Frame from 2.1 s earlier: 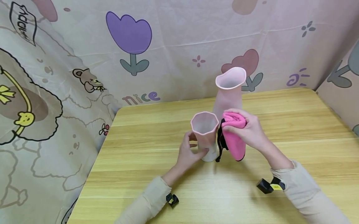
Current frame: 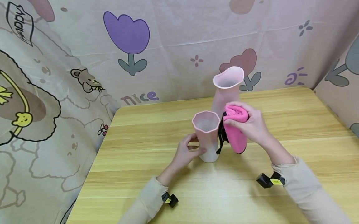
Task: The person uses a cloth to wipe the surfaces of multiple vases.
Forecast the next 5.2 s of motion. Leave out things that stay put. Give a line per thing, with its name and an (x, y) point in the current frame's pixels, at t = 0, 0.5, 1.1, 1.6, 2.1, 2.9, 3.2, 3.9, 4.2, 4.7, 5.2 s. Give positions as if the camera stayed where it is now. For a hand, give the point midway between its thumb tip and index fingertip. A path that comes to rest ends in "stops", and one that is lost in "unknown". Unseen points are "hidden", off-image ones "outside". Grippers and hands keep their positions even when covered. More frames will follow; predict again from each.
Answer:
pink cloth with black trim: (236, 129) (233, 135) (234, 148) (238, 156) (239, 159) (236, 145) (236, 139) (234, 144) (235, 150) (239, 158) (239, 159)
right hand: (224, 114) (220, 120) (214, 134) (213, 144) (214, 149) (216, 132) (218, 125) (217, 130) (214, 136) (213, 147) (213, 148)

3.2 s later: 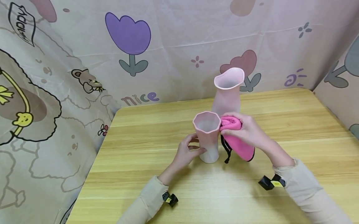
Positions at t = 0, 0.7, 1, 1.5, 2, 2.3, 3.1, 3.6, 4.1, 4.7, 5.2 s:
pink cloth with black trim: (237, 139) (235, 145) (235, 150) (239, 158) (239, 159) (237, 149) (234, 138) (238, 138) (241, 138) (243, 144) (240, 136)
right hand: (219, 125) (217, 130) (215, 136) (214, 147) (213, 149) (215, 137) (221, 125) (225, 124) (229, 124) (230, 129) (228, 121)

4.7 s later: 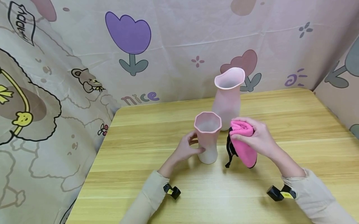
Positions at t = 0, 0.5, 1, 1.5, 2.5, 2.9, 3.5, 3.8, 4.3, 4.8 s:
pink cloth with black trim: (243, 144) (241, 136) (234, 145) (237, 161) (234, 148) (235, 135) (233, 142) (234, 153) (239, 161) (238, 159)
right hand: (230, 129) (228, 121) (218, 130) (211, 149) (216, 134) (221, 121) (218, 128) (214, 138) (212, 151) (212, 148)

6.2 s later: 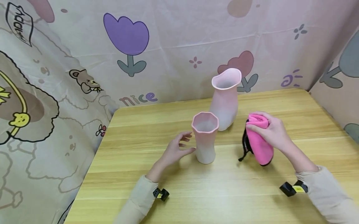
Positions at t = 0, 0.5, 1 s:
pink cloth with black trim: (259, 139) (279, 147) (273, 141)
left hand: (190, 142) (178, 143) (173, 143)
right hand: (247, 120) (265, 123) (266, 118)

